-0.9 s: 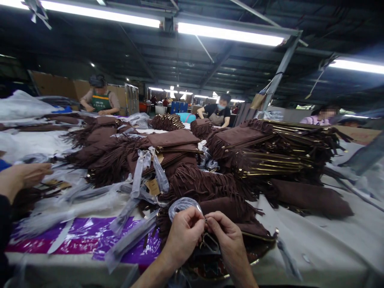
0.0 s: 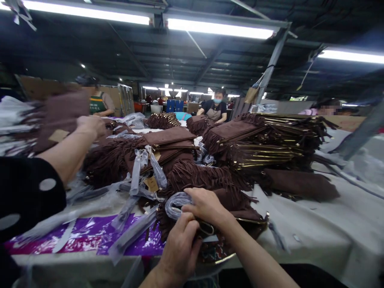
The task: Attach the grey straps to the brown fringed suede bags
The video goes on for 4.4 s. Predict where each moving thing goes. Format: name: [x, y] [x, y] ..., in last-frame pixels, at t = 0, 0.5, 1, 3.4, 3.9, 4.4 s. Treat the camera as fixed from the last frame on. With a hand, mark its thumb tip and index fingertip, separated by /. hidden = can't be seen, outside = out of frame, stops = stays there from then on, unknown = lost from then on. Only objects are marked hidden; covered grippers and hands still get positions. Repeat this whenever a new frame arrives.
brown fringed suede bag: [233, 213] [223, 217] [211, 224] hidden [171, 139] [165, 140]
coiled grey strap: [179, 205] [229, 262] hidden hidden hidden hidden
brown fringed suede bag: hidden hidden hidden [199, 190] [199, 190] [243, 207]
left hand: [197, 239]/[203, 233] [195, 217]/[198, 223] [191, 247]/[199, 243] unknown
right hand: [186, 204]/[184, 196] [236, 253]/[232, 261] [226, 217]/[223, 216] unknown

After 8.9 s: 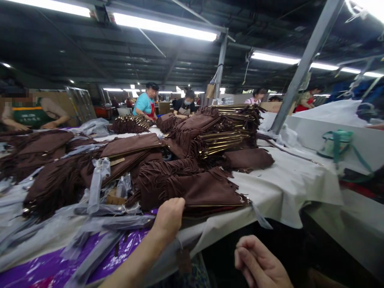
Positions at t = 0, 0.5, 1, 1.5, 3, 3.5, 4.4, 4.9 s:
brown fringed suede bag: [195, 193] [204, 195] [205, 196] [208, 198] hidden [198, 183] [214, 204] [213, 198]
coiled grey strap: hidden hidden hidden hidden hidden [172, 152] [141, 204] [154, 204]
left hand: [180, 207]/[183, 211] [175, 191]/[173, 199] [174, 203]/[189, 201] [180, 202]/[183, 204] [173, 159]/[176, 163] [175, 150]/[172, 153] [146, 228]/[154, 224] [169, 182]/[171, 185]
right hand: [239, 245]/[236, 252] [199, 204]/[202, 210] [188, 198]/[186, 203] [187, 201]/[188, 206] unknown

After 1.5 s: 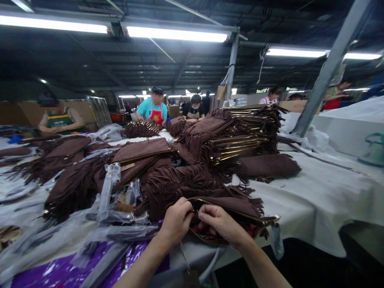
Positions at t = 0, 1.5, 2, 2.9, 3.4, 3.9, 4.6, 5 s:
brown fringed suede bag: [222, 211] hidden [210, 193] [229, 219] [227, 212] [230, 214] [227, 211] [227, 211]
coiled grey strap: hidden hidden [181, 157] [149, 214] [163, 216] stops
left hand: [190, 214]/[194, 216] [183, 166]/[186, 169] [185, 156]/[182, 158] [153, 242]/[162, 237] [179, 192]/[180, 195] [183, 203]/[189, 193] [187, 209]/[197, 205] [189, 200]/[194, 196]

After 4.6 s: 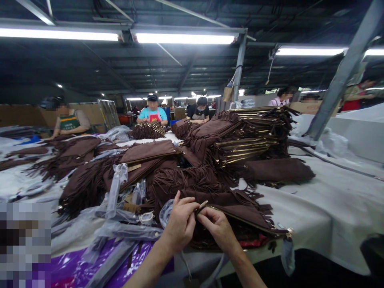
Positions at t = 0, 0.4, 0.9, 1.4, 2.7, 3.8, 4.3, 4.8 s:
brown fringed suede bag: [234, 216] [234, 216] [234, 216] [234, 216] [234, 216] [230, 224] [225, 221] [223, 211]
coiled grey strap: [169, 214] [167, 214] [172, 214] [173, 214] [175, 215] [174, 215] [224, 260] hidden
left hand: [192, 211]/[202, 208] [194, 202]/[199, 199] [197, 213]/[200, 217] [198, 215]/[200, 220] [199, 218]/[202, 224] [183, 244]/[186, 245] [191, 211]/[193, 218] [190, 231]/[192, 238]
right hand: [198, 213]/[200, 223] [213, 221]/[210, 218] [207, 224]/[202, 222] [208, 217]/[202, 215] [206, 216]/[203, 222] [181, 207]/[177, 202] [225, 253]/[229, 263] [237, 215]/[240, 227]

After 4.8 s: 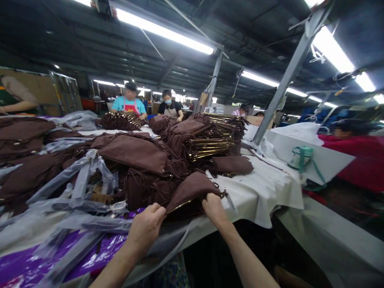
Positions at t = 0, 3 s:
brown fringed suede bag: [192, 194] [125, 144]
left hand: [163, 214]/[165, 219] [142, 213]/[153, 207]
right hand: [202, 198]/[204, 207] [165, 211]/[163, 204]

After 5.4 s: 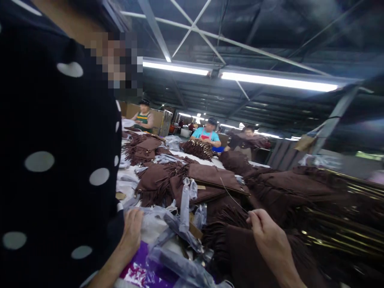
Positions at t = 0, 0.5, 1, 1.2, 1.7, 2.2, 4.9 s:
brown fringed suede bag: [252, 252] [252, 252] [257, 261] [258, 257] [270, 274] [271, 282] hidden

